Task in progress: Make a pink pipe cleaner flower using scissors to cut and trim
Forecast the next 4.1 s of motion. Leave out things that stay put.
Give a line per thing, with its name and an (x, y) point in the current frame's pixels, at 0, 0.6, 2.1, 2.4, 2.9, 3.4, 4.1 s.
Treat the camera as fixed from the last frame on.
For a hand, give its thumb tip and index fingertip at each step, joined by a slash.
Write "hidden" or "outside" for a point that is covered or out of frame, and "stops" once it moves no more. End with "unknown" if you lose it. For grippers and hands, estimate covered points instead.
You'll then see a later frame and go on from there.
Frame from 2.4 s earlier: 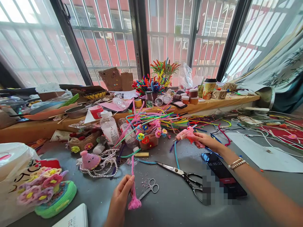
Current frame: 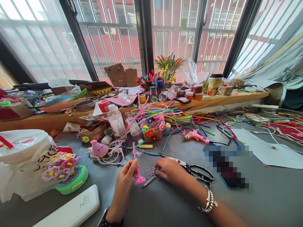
pink pipe cleaner flower: (137, 168) (137, 168) (144, 164) (141, 165) (141, 164) (137, 163) (140, 167)
small silver scissors: (152, 178) (159, 188) (155, 173) (157, 173) (155, 174) (157, 190) (152, 199)
left hand: (138, 161)/(138, 169) (138, 162)/(139, 168) (144, 165)/(138, 165) (141, 163)/(137, 156) (142, 165)/(144, 163) (137, 164)/(137, 161) (139, 165)/(140, 161)
right hand: (158, 174)/(156, 170) (168, 187)/(165, 184) (151, 178)/(155, 184) (152, 177)/(160, 184) (151, 179)/(156, 188) (157, 210)/(162, 198) (157, 212)/(158, 224)

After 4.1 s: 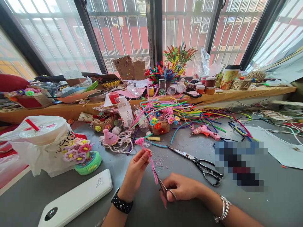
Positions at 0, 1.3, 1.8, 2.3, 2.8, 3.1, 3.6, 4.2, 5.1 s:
pink pipe cleaner flower: (149, 156) (148, 154) (148, 155) (149, 156) (144, 151) (145, 152) (145, 152) (150, 155) (156, 147)
small silver scissors: (162, 185) (165, 180) (166, 182) (164, 185) (166, 178) (166, 177) (166, 177) (164, 181) (165, 168)
left hand: (148, 153)/(149, 151) (146, 152)/(147, 150) (147, 153)/(149, 150) (148, 154)/(150, 151) (144, 151)/(145, 149) (144, 150)/(146, 148) (147, 152)/(146, 149) (150, 154)/(151, 151) (162, 162)/(162, 165)
right hand: (167, 198)/(165, 208) (170, 189)/(167, 203) (171, 193)/(170, 205) (164, 198)/(169, 201) (160, 184)/(172, 190) (160, 185)/(173, 188) (162, 186)/(176, 185) (160, 191)/(173, 192) (159, 173)/(173, 178)

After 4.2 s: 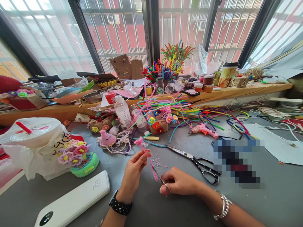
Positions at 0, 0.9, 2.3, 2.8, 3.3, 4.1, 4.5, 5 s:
pink pipe cleaner flower: (148, 156) (154, 147) (156, 147) (156, 147) (154, 146) (158, 147) stops
small silver scissors: (162, 181) (164, 168) stops
left hand: (148, 154)/(149, 151) (160, 162)/(161, 165) (160, 163)/(158, 169) (159, 163)/(157, 168) (158, 160)/(158, 167) (160, 164)/(159, 170) stops
right hand: (158, 192)/(171, 192) (157, 173)/(172, 177) (160, 172)/(163, 184) (158, 172)/(164, 184) (156, 174)/(165, 181) (159, 173)/(161, 185) (157, 173)/(163, 184) (164, 174)/(164, 188)

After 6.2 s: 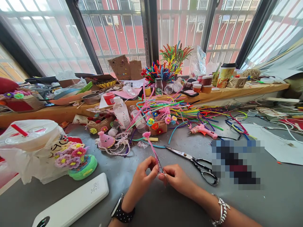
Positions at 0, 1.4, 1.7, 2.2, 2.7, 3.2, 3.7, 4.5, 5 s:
pink pipe cleaner flower: (152, 148) (156, 149) (151, 147) (158, 149) (161, 151) (162, 158) (157, 167) (149, 161) (151, 163)
small silver scissors: (162, 170) (163, 171) (162, 171) (164, 165) (171, 156) (170, 158) (165, 165) (164, 165) (161, 185)
left hand: (158, 165)/(157, 171) (159, 166)/(158, 172) (158, 165)/(157, 170) (161, 168)/(159, 174) (162, 170)/(162, 176) (158, 162)/(161, 166) (158, 163)/(157, 166) (148, 156)/(150, 155) (150, 157)/(152, 157)
right hand: (158, 174)/(167, 185) (160, 174)/(164, 186) (156, 174)/(167, 185) (160, 169)/(168, 181) (165, 161)/(165, 167) (162, 165)/(165, 169) (158, 176)/(162, 180) (165, 172)/(161, 184) (160, 201)/(170, 198)

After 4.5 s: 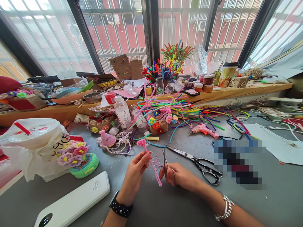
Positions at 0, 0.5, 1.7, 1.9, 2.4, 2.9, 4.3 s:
pink pipe cleaner flower: (150, 160) (152, 162) (157, 149) (158, 149) (161, 151) (158, 151) (157, 152)
small silver scissors: (166, 164) (162, 184) (163, 168) (163, 168) (164, 167) (163, 168) (163, 169)
left hand: (149, 155)/(151, 154) (152, 156)/(153, 156) (162, 163)/(159, 169) (163, 164)/(158, 169) (164, 166)/(158, 171) (161, 162)/(159, 168) (162, 164)/(157, 170)
right hand: (166, 171)/(162, 183) (162, 200)/(171, 197) (158, 174)/(167, 185) (161, 175)/(164, 187) (162, 175)/(163, 185) (159, 173)/(163, 185) (160, 174)/(165, 188)

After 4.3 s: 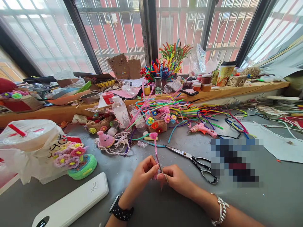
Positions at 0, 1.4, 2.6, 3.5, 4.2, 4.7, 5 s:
pink pipe cleaner flower: (156, 153) (159, 154) (156, 154) (156, 156) (155, 158) (159, 160) (157, 157)
right hand: (158, 174)/(163, 188) (163, 169)/(160, 187) (159, 173)/(162, 186) (157, 173)/(166, 184) (157, 173)/(165, 185) (160, 170)/(162, 186) (158, 170)/(165, 183)

